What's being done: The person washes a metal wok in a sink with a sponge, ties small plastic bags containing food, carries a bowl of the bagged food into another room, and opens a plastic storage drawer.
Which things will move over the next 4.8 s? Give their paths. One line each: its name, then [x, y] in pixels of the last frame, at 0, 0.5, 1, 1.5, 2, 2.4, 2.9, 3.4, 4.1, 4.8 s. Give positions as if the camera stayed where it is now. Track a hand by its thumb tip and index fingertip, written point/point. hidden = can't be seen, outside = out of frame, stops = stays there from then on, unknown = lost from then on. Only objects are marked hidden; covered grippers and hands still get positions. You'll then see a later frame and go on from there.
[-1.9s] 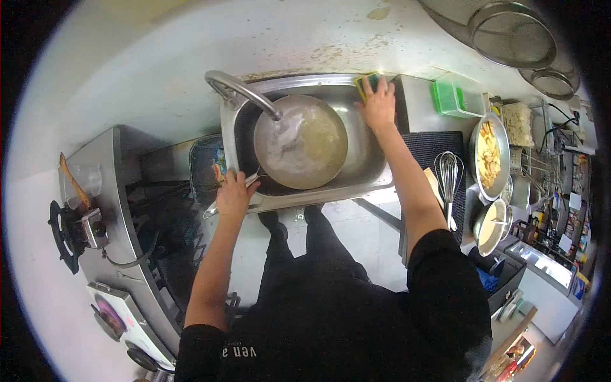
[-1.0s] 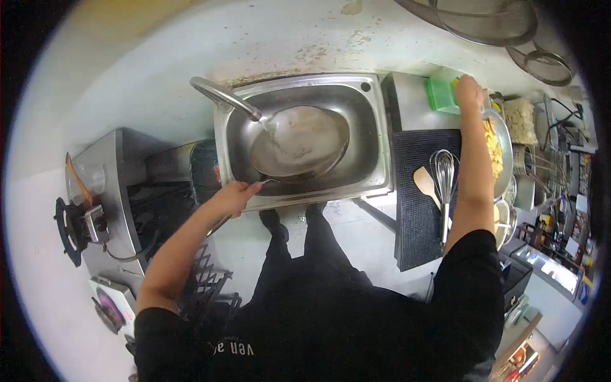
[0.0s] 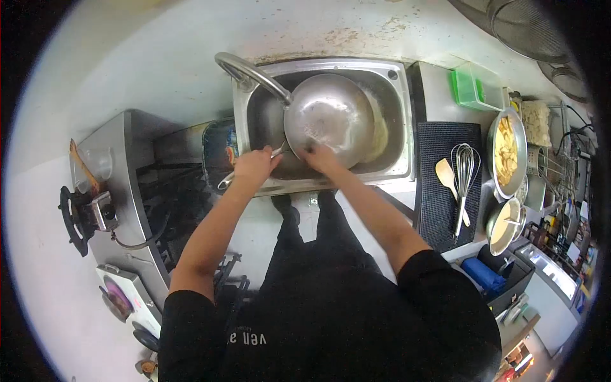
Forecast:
yellow and green sponge: [306, 148] [355, 91] [313, 89] [310, 93] [340, 102] [327, 102] [342, 101] [321, 103] [335, 148] [355, 151]
left hand: [281, 157]/[264, 157] [286, 156]/[271, 156] [289, 151]/[274, 153] [290, 151]/[275, 153] [284, 127]/[277, 126] [261, 64]/[262, 61] [284, 111]/[266, 97] [281, 154]/[277, 152] stops
right hand: [304, 150]/[310, 151] [367, 106]/[368, 103] [322, 85]/[316, 86] [308, 98]/[309, 96] [329, 113]/[331, 99] [330, 119]/[317, 106] [341, 117]/[333, 100] [316, 123]/[317, 114] [325, 153]/[329, 152] [356, 157]/[359, 154]

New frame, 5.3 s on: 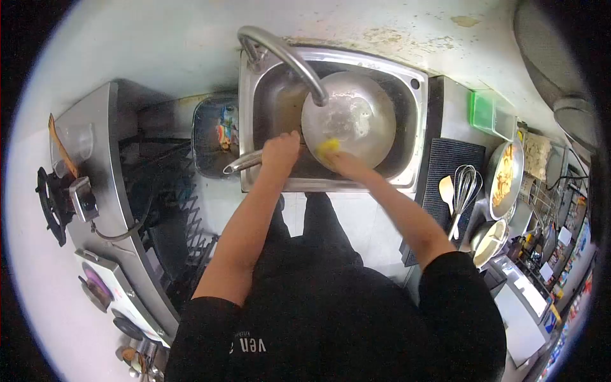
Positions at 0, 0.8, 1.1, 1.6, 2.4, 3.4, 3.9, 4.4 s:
yellow and green sponge: [329, 148] [321, 145] [343, 100] [328, 136] [348, 142] [366, 108] [325, 116] [312, 125]
right hand: [326, 154]/[325, 154] [325, 151]/[324, 149] [337, 124]/[337, 116] [330, 147]/[325, 136] [350, 155]/[345, 148] [358, 127]/[359, 116] [321, 140]/[322, 128] [303, 142]/[308, 126]

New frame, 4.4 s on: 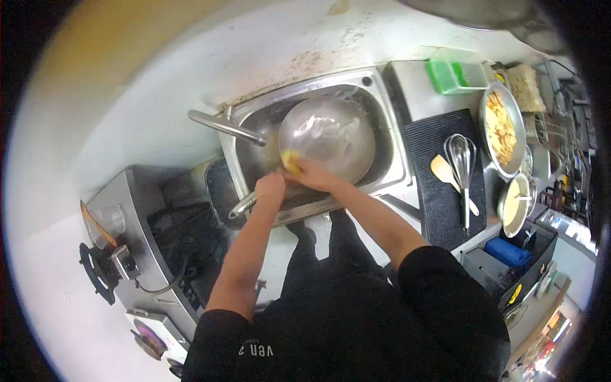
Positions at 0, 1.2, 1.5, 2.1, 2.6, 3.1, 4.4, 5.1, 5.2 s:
metal wok: [327, 142] [310, 145] [315, 158] [323, 133] [320, 161] [322, 141] [296, 150] [302, 152] [302, 152]
yellow and green sponge: [291, 160] [304, 153] [336, 144] [304, 189] [357, 112] [296, 189] [354, 150] [329, 183] [326, 155]
blue plastic measuring spoon: hidden [371, 169] [371, 169] [371, 169] [371, 169] [371, 169] hidden [295, 143] [296, 152]
left hand: [280, 179]/[278, 177] [290, 201]/[277, 201] [289, 228]/[278, 222] [294, 194]/[288, 189] [295, 218]/[290, 208] [284, 204]/[278, 199] [261, 190]/[253, 184] [288, 135]/[298, 132] [288, 139]/[297, 139]
right hand: [287, 177]/[290, 162] [307, 172]/[299, 149] [335, 124]/[323, 131] [318, 179]/[297, 175] [367, 112]/[353, 114] [312, 172]/[288, 171] [368, 145]/[369, 143] [316, 168]/[319, 155] [325, 138]/[320, 145]

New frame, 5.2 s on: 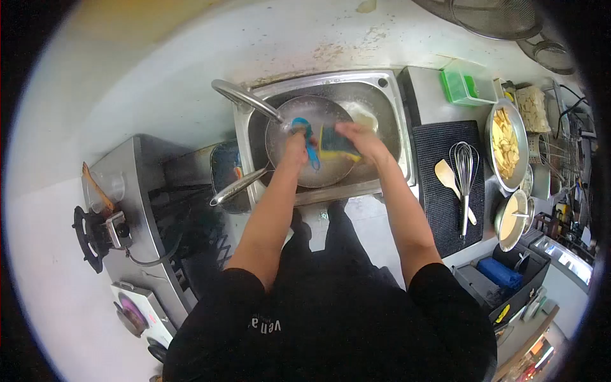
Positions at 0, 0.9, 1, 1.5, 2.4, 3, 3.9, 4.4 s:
yellow and green sponge: [337, 142] [323, 116] [327, 117] [325, 132] [447, 66] [305, 132] [311, 126] [317, 130]
blue plastic measuring spoon: [306, 139] [318, 131] [320, 130] [305, 152] [316, 128] [315, 133] [315, 141] hidden
left hand: [300, 126]/[308, 128] [321, 126]/[315, 122] [324, 131]/[313, 121] [294, 132]/[306, 143] [304, 125]/[306, 126] [310, 142]/[310, 138] [307, 111]/[315, 119] [314, 112]/[323, 112]
right hand: [338, 125]/[332, 133] [324, 115]/[322, 112] [325, 118]/[328, 110] [323, 123]/[323, 125] [452, 72]/[450, 80] [302, 129]/[303, 128] [317, 138]/[317, 129] [314, 128]/[313, 122]

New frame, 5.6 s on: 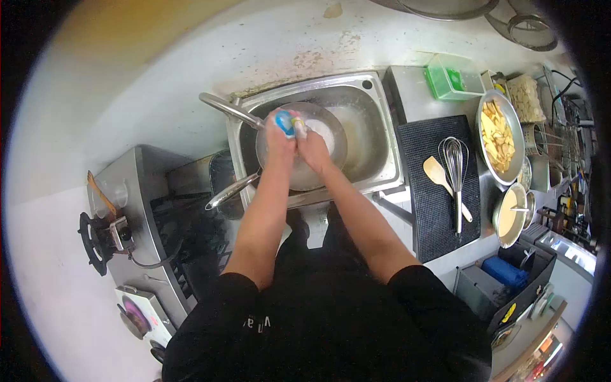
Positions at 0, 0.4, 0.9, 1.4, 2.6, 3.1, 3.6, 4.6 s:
yellow and green sponge: [299, 126] [293, 134] [297, 133] [301, 140] [303, 146] [313, 121] [307, 131] [298, 136]
blue plastic measuring spoon: [284, 123] [286, 122] [292, 124] [286, 123] [288, 113] [302, 119] [295, 125] [292, 122]
left hand: [277, 106]/[283, 112] [283, 110]/[283, 110] [285, 110]/[284, 112] [279, 107]/[279, 110] [279, 109]/[293, 115] [294, 122]/[291, 121] [289, 129]/[286, 122] [286, 117]/[300, 126]
right hand: [301, 128]/[299, 127] [292, 131]/[294, 130] [296, 132]/[300, 133] [309, 153]/[308, 140] [312, 159]/[313, 147] [305, 128]/[307, 121] [317, 146]/[310, 135] [300, 135]/[297, 138]

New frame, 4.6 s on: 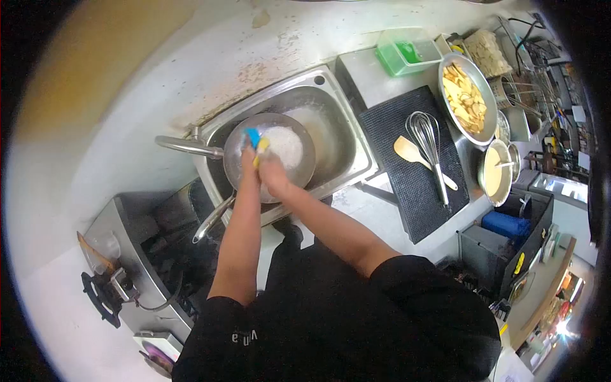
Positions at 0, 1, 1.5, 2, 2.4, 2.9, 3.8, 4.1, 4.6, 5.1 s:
yellow and green sponge: [262, 151] [268, 124] [259, 142] [250, 143] [257, 166] [230, 166] [277, 153] [285, 151] [429, 31] [463, 31]
blue plastic measuring spoon: [253, 138] [258, 135] [264, 161] [236, 143] [209, 126] [214, 149] [241, 145] [248, 145] [247, 154] [253, 146]
left hand: [245, 135]/[262, 139] [261, 155]/[260, 153] [264, 161]/[264, 158] [233, 141]/[247, 140] [202, 129]/[191, 129] [224, 155]/[227, 143] [252, 145]/[251, 139] [250, 144]/[245, 135] [236, 147]/[237, 145] [248, 141]/[242, 138]
right hand: [262, 150]/[261, 152] [274, 119]/[272, 118] [252, 142]/[262, 143] [249, 148]/[254, 143] [262, 145]/[251, 159] [228, 156]/[223, 140] [231, 139]/[237, 145] [276, 143]/[274, 142] [437, 33]/[427, 30] [431, 23]/[433, 23]

